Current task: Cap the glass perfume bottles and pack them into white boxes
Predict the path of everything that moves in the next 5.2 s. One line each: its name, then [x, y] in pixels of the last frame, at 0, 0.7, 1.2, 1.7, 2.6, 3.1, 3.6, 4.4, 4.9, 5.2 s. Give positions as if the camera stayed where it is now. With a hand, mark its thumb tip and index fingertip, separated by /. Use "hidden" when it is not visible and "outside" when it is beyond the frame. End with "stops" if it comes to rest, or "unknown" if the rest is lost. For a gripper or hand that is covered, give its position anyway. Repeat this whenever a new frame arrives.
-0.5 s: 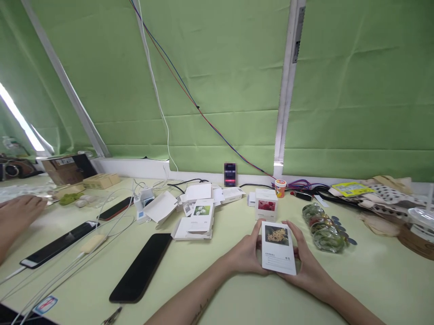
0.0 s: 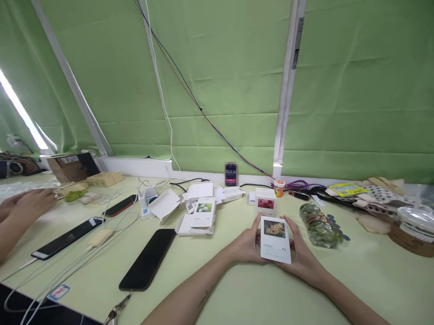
white box with yellow flower picture: [275, 239] [273, 243] [269, 230] [267, 213] [266, 211] [269, 209] stops
white box with green flower picture: [203, 214] [203, 214] [203, 214] [203, 214] [203, 214] [206, 213] [237, 210] [260, 227] [264, 219] [264, 220]
left hand: [274, 263]/[269, 217] [270, 265]/[261, 210] [264, 244]/[260, 212] unknown
right hand: [275, 255]/[284, 217] [272, 253]/[280, 217] [278, 233]/[278, 215] [272, 221]/[271, 214] [275, 218]/[277, 211] [266, 234]/[259, 229] [268, 237]/[265, 226] [269, 244]/[271, 224] [281, 236]/[277, 217] [286, 235]/[281, 218]

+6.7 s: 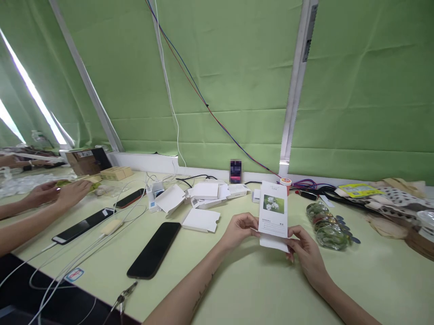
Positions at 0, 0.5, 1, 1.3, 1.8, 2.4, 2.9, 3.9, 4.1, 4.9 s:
white box with green flower picture: [273, 215] [271, 218] [265, 219] [267, 223] [267, 227] stops
left hand: [263, 235]/[257, 229] [258, 237]/[252, 233] [258, 222]/[249, 205] [264, 229]/[253, 207] [262, 224]/[259, 215] [263, 224]/[261, 220] [262, 225]/[259, 213] [263, 226]/[256, 210] stops
right hand: [285, 236]/[289, 240] [283, 238]/[289, 245] [280, 241]/[278, 231] [279, 237]/[271, 233] [280, 235]/[276, 248] [281, 233]/[281, 252] stops

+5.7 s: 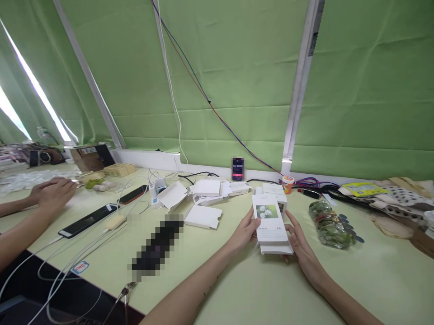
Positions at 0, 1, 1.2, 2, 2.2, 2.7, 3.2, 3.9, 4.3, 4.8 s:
left hand: [263, 218]/[261, 207] [267, 248]/[267, 212] [271, 246]/[266, 213] [273, 249]/[268, 207] [270, 247]/[265, 205] [274, 245]/[267, 206] stops

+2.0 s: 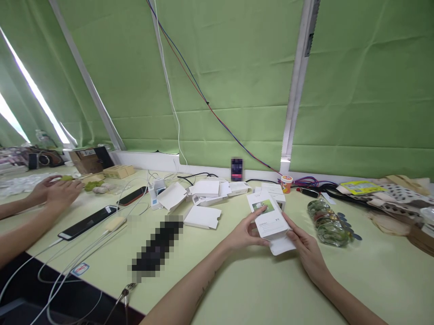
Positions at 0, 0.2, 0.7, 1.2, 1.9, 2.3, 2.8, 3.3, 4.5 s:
left hand: [272, 247]/[267, 206] [268, 246]/[263, 204] [273, 244]/[266, 205] [272, 241]/[265, 205] [272, 241]/[268, 206] [273, 242]/[269, 207] [272, 241]/[268, 207] [274, 245]/[268, 208] [274, 241]/[271, 216]

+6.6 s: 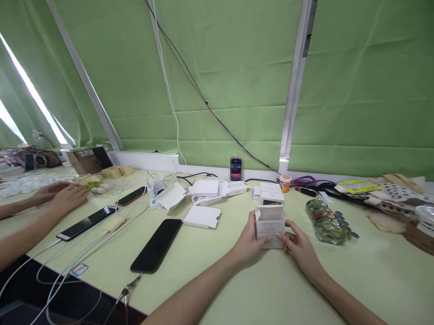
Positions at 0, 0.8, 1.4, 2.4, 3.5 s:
white box with green flower picture: [270, 228] [272, 226] [282, 236] [277, 227] [277, 235]
left hand: [273, 236]/[264, 212] [265, 230]/[260, 208] [284, 264]/[273, 234] [268, 233]/[265, 209] [265, 230]/[270, 211]
right hand: [277, 231]/[277, 222] [285, 231]/[280, 216] [286, 244]/[278, 214] [291, 226]/[288, 216] [297, 231]/[281, 224]

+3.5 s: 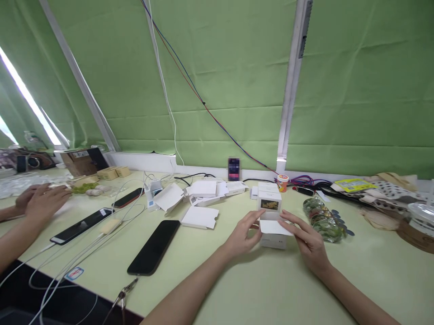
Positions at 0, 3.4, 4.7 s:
white box with green flower picture: [275, 234] [264, 216] [264, 216]
round glass perfume bottle: [328, 232] [316, 237] [287, 247]
left hand: [262, 229]/[268, 211] [304, 256]/[306, 233] [288, 252]/[286, 246]
right hand: [294, 230]/[279, 223] [319, 234]/[320, 233] [314, 241]/[310, 238]

